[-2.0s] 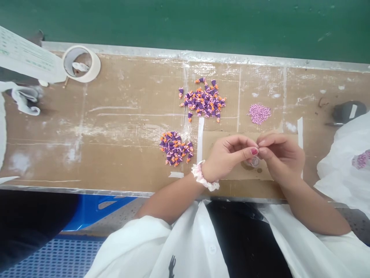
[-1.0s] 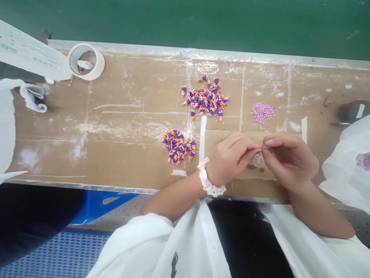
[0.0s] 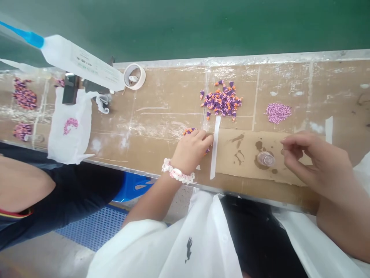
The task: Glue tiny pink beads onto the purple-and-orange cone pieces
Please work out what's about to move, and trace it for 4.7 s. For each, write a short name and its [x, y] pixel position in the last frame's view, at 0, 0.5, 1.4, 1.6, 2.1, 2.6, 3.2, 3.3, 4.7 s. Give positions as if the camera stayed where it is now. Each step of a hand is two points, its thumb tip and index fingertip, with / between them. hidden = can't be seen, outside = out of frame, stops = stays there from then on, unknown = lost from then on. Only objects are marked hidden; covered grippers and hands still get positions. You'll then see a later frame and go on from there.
purple-and-orange cone piece: hidden [225, 129] [262, 131] [260, 131] [258, 127] [255, 129] [268, 144] [269, 146] [268, 149]
left hand: [199, 143]/[206, 146] [224, 132]/[227, 133] [265, 132]/[265, 127] [266, 133]/[262, 125] [263, 129]/[256, 124] [261, 129]/[254, 124] [273, 144]/[269, 141] [273, 146]/[270, 142] [274, 150]/[270, 146]
right hand: [286, 153]/[281, 146] [283, 149]/[279, 145] [272, 147]/[262, 134] [272, 148]/[260, 133] [279, 154]/[270, 133] [272, 160]/[261, 143] [281, 151]/[295, 153] [279, 153]/[292, 159] [280, 156]/[288, 162]

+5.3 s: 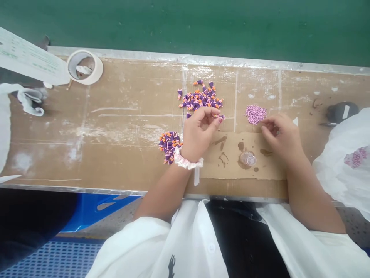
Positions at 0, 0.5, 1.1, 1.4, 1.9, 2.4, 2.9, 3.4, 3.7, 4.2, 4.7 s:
purple-and-orange cone piece: [221, 117] [227, 129] hidden hidden hidden hidden hidden hidden hidden hidden hidden
thin metal pin: [260, 123] hidden hidden hidden hidden hidden [253, 147] [256, 150] [257, 151] hidden hidden
left hand: [225, 120]/[221, 116] [232, 126]/[230, 129] [207, 112]/[205, 93] [217, 120]/[218, 107] [216, 122]/[221, 112] [245, 138]/[246, 141] [256, 148]/[252, 149] [257, 151]/[251, 152] [257, 152]/[250, 154] stops
right hand: [266, 128]/[261, 127] [264, 129]/[261, 127] [273, 125]/[270, 122] [268, 122]/[263, 117] [266, 121]/[264, 121] [266, 128]/[265, 130] [255, 148]/[253, 150] [255, 155]/[264, 159] [256, 156]/[266, 163] [255, 158]/[265, 163] [260, 155]/[268, 153]

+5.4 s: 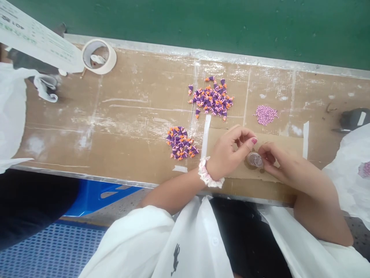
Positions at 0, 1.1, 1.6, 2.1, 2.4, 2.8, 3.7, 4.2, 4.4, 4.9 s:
purple-and-orange cone piece: hidden hidden hidden hidden hidden [192, 114] [265, 152] [269, 163] stops
left hand: [255, 140]/[254, 144] [179, 129]/[184, 126] [184, 127]/[184, 128] [185, 126]/[185, 126] [189, 126]/[189, 125] [191, 121]/[190, 124] [272, 147]/[260, 150] [276, 157]/[263, 156] stops
right hand: [262, 161]/[264, 162] [268, 161]/[269, 161] [268, 160]/[270, 161] [270, 156]/[272, 157] [271, 156]/[272, 156] [272, 154]/[274, 151] [281, 166]/[297, 166] [271, 168]/[286, 171] [272, 168]/[284, 171] [271, 167]/[279, 170]

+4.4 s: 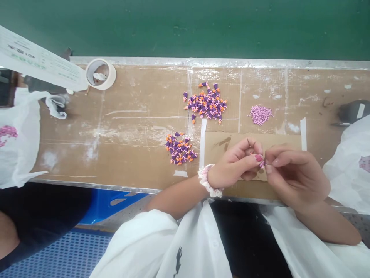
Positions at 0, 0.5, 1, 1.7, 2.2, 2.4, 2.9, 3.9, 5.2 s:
purple-and-orange cone piece: [262, 163] [263, 162] [240, 126] hidden hidden hidden hidden hidden hidden
thin metal pin: hidden hidden hidden hidden [263, 144] [262, 150] [261, 152] [269, 155] hidden
tiny pink bead: [264, 164] [264, 162] [243, 125] hidden hidden hidden hidden hidden hidden
left hand: [266, 157]/[257, 156] [266, 157]/[256, 156] [243, 127]/[238, 128] [233, 126]/[229, 120] [261, 151]/[257, 150] [263, 152]/[256, 154] [261, 150]/[255, 155] [191, 139]/[188, 141] [211, 134]/[214, 137]
right hand: [267, 168]/[275, 171] [266, 167]/[272, 170] [279, 136]/[281, 135] [273, 117]/[268, 119] [265, 146]/[265, 149] [261, 150]/[259, 153] [261, 156]/[266, 156] [271, 159]/[276, 163] [261, 162]/[265, 167]

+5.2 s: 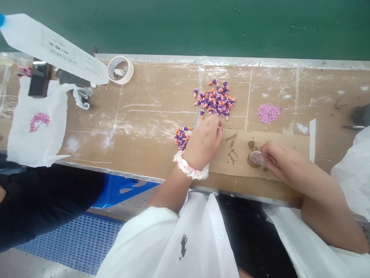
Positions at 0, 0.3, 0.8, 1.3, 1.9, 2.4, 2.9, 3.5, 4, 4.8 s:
purple-and-orange cone piece: hidden [255, 143] [263, 155] [262, 155] [262, 155] [262, 153] hidden hidden hidden hidden
left hand: [218, 129]/[221, 132] [249, 143]/[251, 144] [267, 152]/[256, 150] [265, 153]/[255, 151] [265, 153]/[256, 153] [267, 152]/[258, 153] [234, 111]/[229, 99] [238, 122]/[235, 120] [270, 150]/[267, 150] [263, 150]/[258, 155]
right hand: [266, 160]/[270, 164] [269, 160]/[274, 164] [270, 158]/[285, 162] [270, 161]/[280, 165] [270, 161]/[277, 169] [267, 158]/[272, 163] [280, 126]/[274, 123] [277, 124]/[275, 126] [273, 148]/[272, 149] [265, 152]/[271, 145]

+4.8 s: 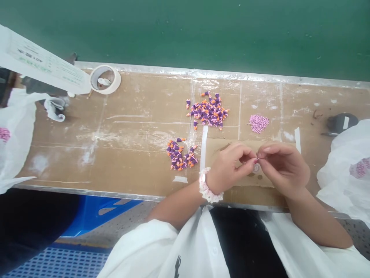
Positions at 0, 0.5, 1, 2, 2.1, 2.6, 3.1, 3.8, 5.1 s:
purple-and-orange cone piece: hidden hidden hidden [245, 141] [242, 141] [247, 151] [253, 159] [256, 164] hidden
left hand: [258, 160]/[253, 165] [257, 162]/[257, 165] [211, 146]/[210, 143] [252, 138]/[242, 148] [250, 142]/[241, 147] [255, 150]/[244, 152] [260, 156]/[251, 157] [264, 160]/[254, 161] [231, 128]/[228, 118]
right hand: [260, 162]/[265, 156] [262, 162]/[267, 151] [271, 162]/[273, 150] [259, 168]/[252, 162] [259, 168]/[251, 162] [259, 170]/[251, 163] [264, 166]/[275, 170] [262, 167]/[271, 172] [267, 134]/[265, 132]

